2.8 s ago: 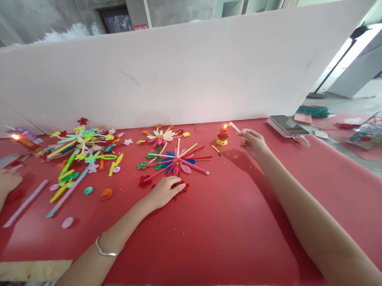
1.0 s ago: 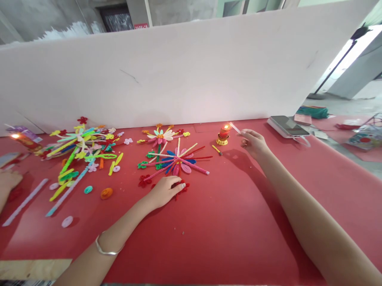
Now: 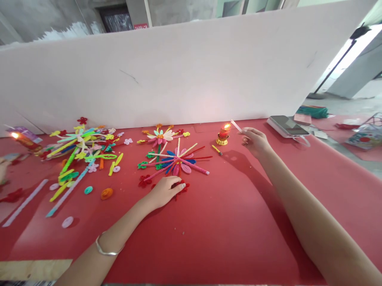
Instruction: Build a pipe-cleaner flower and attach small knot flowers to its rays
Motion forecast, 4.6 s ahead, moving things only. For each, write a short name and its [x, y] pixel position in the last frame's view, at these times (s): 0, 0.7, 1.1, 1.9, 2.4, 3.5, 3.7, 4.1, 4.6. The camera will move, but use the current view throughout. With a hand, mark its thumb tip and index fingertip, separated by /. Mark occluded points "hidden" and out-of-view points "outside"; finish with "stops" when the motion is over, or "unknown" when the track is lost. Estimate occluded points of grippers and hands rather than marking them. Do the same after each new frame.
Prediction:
translucent hot glue stick: [238, 127] [223, 137] [224, 154] [204, 179] [201, 186] stops
small red knot flower: [183, 187] [181, 181] [183, 181] [189, 184] [190, 184] [191, 184] [192, 185] stops
left hand: [185, 184]/[177, 191] [182, 178]/[179, 185] [183, 179]/[182, 181] [187, 182]/[188, 180] [189, 183]/[190, 181] [189, 185]/[189, 181] [190, 185]/[190, 183] stops
right hand: [242, 132]/[244, 132] [231, 140]/[232, 139] [232, 159]/[232, 156] [214, 181]/[214, 180] [211, 186]/[211, 185] [210, 185]/[209, 182] [207, 185]/[206, 185] stops

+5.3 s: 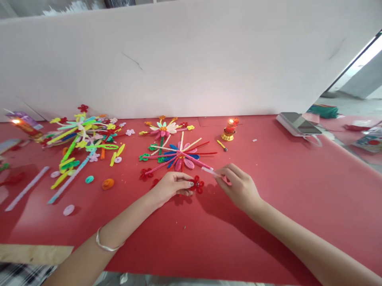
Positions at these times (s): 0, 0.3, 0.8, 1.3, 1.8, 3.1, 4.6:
translucent hot glue stick: [211, 172] [225, 158] [230, 154] [215, 154] [178, 172] [180, 164] [184, 168]
small red knot flower: [198, 184] [195, 182] [141, 145] [172, 168] [161, 172] [170, 182] [183, 187]
left hand: [196, 185]/[195, 182] [194, 183]/[192, 180] [140, 147]/[137, 146] [170, 169]/[170, 166] [158, 173]/[160, 169] [169, 185]/[172, 181] [179, 186]/[181, 188]
right hand: [219, 176]/[216, 176] [228, 160]/[224, 166] [229, 158]/[232, 163] [205, 170]/[212, 166] [183, 185]/[184, 182] [180, 175]/[182, 173] [190, 177]/[188, 176]

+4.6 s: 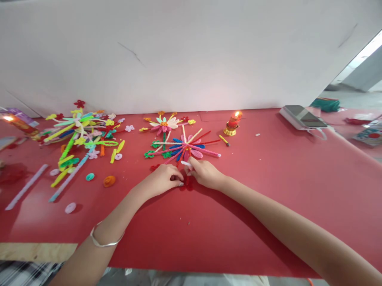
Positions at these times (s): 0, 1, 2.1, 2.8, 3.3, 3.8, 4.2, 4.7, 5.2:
translucent hot glue stick: [187, 164] [192, 156] [214, 136] [207, 142] [207, 142] [206, 142] stops
right hand: [193, 172]/[191, 172] [189, 167]/[192, 166] [215, 147]/[215, 144] [210, 150]/[212, 150] [211, 149]/[211, 150] [211, 149]/[210, 150] [207, 151]/[209, 151] stops

